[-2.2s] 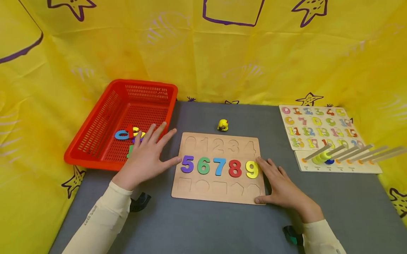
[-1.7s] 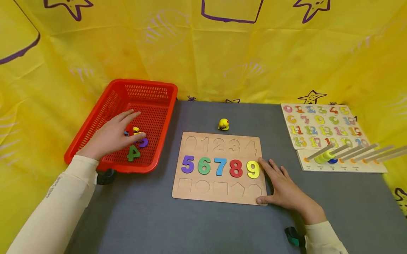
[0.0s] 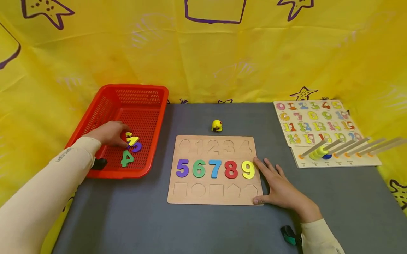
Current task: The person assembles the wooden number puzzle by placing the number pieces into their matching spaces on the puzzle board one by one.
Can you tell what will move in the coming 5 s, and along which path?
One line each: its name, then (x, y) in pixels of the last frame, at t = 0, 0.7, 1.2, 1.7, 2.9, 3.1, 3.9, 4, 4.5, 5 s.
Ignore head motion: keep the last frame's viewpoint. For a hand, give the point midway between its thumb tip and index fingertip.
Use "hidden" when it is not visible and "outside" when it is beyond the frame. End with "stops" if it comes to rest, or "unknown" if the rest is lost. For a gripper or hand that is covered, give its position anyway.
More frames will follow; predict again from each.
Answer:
red number 1 piece: (123, 135) (127, 122) (160, 131) (197, 141) (199, 149) stops
left hand: (126, 140) (133, 123) (166, 124) (199, 142) (202, 149) (201, 149) (201, 150) (200, 149) (180, 129) (124, 122)

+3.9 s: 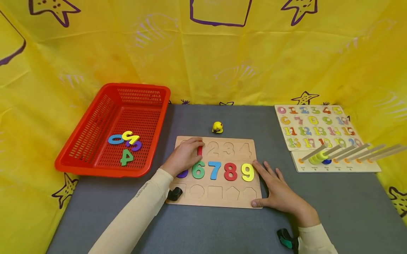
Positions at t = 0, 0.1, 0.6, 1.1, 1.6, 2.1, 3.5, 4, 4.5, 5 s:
blue number 0 piece: (116, 139) (116, 139) (116, 139) (116, 139) (118, 137) (122, 137) (153, 120) (185, 143) (187, 147) (185, 148)
left hand: (201, 150) (201, 150) (181, 130) (126, 120) (117, 139) (119, 140) (153, 121) (185, 144) (187, 148) (185, 149)

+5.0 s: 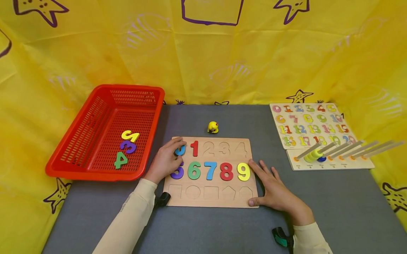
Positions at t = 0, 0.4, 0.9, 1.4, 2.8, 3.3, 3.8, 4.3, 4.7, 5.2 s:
yellow number 2 piece: (130, 135) (130, 135) (130, 135) hidden (132, 136) (131, 133) (140, 115) (167, 117) (196, 140) (208, 147)
left hand: (180, 150) (181, 151) (183, 151) (166, 123) (130, 141) (129, 135) (141, 115) (167, 117) (196, 140) (210, 148)

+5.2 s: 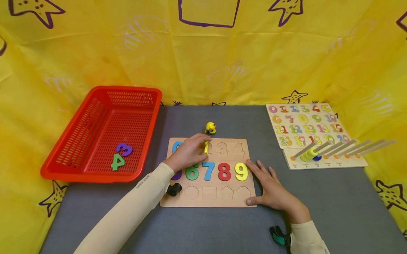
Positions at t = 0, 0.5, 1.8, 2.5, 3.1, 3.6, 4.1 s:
purple number 3 piece: (124, 150) (124, 150) (124, 150) (124, 150) (126, 148) (130, 142) (139, 123)
left hand: (208, 149) (211, 150) (206, 140) (135, 126) (123, 150) (128, 144) (140, 122)

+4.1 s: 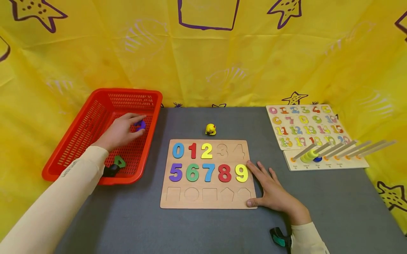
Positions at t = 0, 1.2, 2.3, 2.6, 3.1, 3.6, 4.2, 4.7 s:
purple number 3 piece: (140, 125) (217, 145) (222, 152) stops
left hand: (141, 124) (218, 145) (226, 154) (226, 154) (226, 155) (207, 137) (153, 130) (110, 162)

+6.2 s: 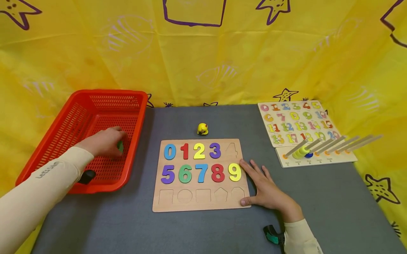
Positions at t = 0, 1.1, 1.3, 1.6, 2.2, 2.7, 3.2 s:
green number 4 piece: (120, 147) (189, 153) (206, 152) (222, 150) (233, 149) stops
left hand: (120, 148) (187, 154) (205, 153) (222, 150) (234, 150) stops

